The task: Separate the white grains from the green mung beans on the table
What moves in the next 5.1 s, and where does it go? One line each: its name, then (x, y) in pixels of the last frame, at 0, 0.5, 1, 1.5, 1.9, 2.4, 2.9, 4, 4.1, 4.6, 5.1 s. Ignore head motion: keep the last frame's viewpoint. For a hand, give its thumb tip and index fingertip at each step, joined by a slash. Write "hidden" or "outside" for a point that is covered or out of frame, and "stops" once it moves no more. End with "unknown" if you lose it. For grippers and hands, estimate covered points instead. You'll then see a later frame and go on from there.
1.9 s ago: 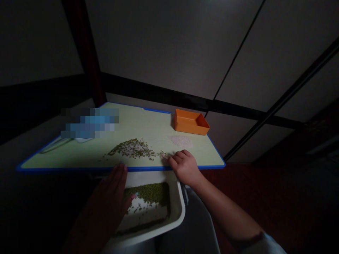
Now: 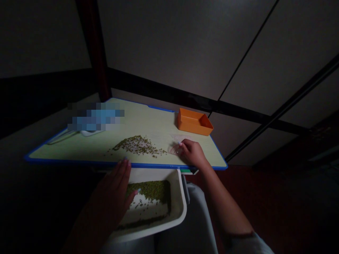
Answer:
small translucent pink scraper: (174, 148) (177, 145) (175, 147) (173, 149) (173, 150) (172, 150) (169, 150) (168, 156) (168, 157) (171, 149) (165, 150)
right hand: (180, 143)/(180, 148) (183, 143)/(181, 144) (179, 144)/(180, 145) (178, 146)/(178, 148) (178, 146)/(178, 148) (178, 145)/(177, 148) (175, 145)/(174, 148) (172, 150)/(171, 153) (172, 150)/(171, 153) (177, 144)/(176, 147) (172, 145)/(171, 148)

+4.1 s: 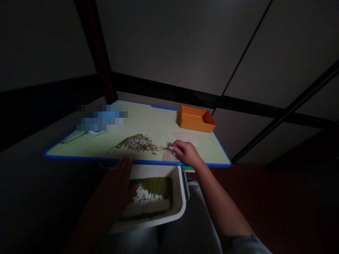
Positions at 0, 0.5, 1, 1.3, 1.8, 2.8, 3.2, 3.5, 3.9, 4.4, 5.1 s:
small translucent pink scraper: (168, 154) (172, 147) (166, 147) (167, 148) (171, 146) (169, 148) stops
right hand: (172, 148)/(172, 150) (177, 142)/(177, 144) (172, 143)/(172, 145) (173, 143)/(174, 145) (176, 141)/(177, 144) (175, 142)/(174, 147) (174, 144)/(174, 149) (177, 143)/(176, 147) (177, 144)/(175, 147) (174, 145)/(174, 150) (174, 144)/(174, 147)

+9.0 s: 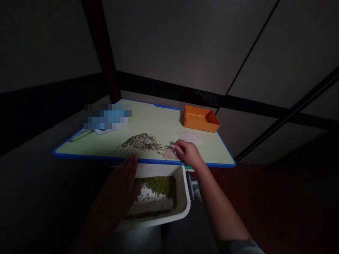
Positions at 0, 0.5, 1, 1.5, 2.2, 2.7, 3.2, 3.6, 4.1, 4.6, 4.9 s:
small translucent pink scraper: (169, 152) (172, 152) (171, 152) (168, 148) (167, 153) (166, 151) (164, 152) (165, 151) (183, 148) (180, 147) (171, 145)
right hand: (173, 146)/(175, 150) (176, 147)/(178, 152) (175, 146)/(177, 150) (172, 144)/(174, 147) (170, 147)/(172, 151) (170, 145)/(171, 149) (168, 147)/(170, 151) (169, 145)/(171, 150) (187, 144)/(188, 149) (183, 142)/(186, 146) (172, 142)/(176, 145)

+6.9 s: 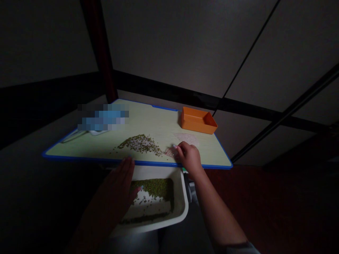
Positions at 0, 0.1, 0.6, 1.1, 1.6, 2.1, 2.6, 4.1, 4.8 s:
small translucent pink scraper: (171, 151) (173, 150) (170, 151) (174, 148) (175, 148) (174, 148) (174, 147) (172, 149) (173, 142)
right hand: (177, 147)/(177, 151) (179, 146)/(179, 150) (176, 147)/(176, 150) (180, 144)/(180, 148) (181, 144)/(181, 148) (180, 143)/(181, 147) (180, 143)/(181, 147) (179, 145)/(179, 148) (178, 140)/(182, 141)

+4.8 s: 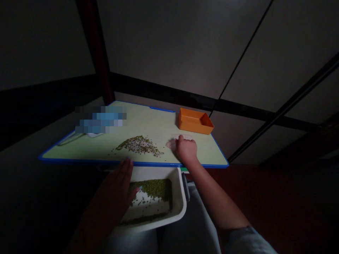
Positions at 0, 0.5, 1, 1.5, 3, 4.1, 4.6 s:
small translucent pink scraper: (171, 143) (174, 141) (156, 139) (156, 142) (165, 142) (164, 146) (173, 150)
right hand: (176, 141)/(180, 142) (179, 138)/(182, 139) (160, 136)/(162, 135) (158, 140)/(161, 138) (170, 139)/(173, 138) (167, 141)/(170, 141) (176, 144)/(178, 148)

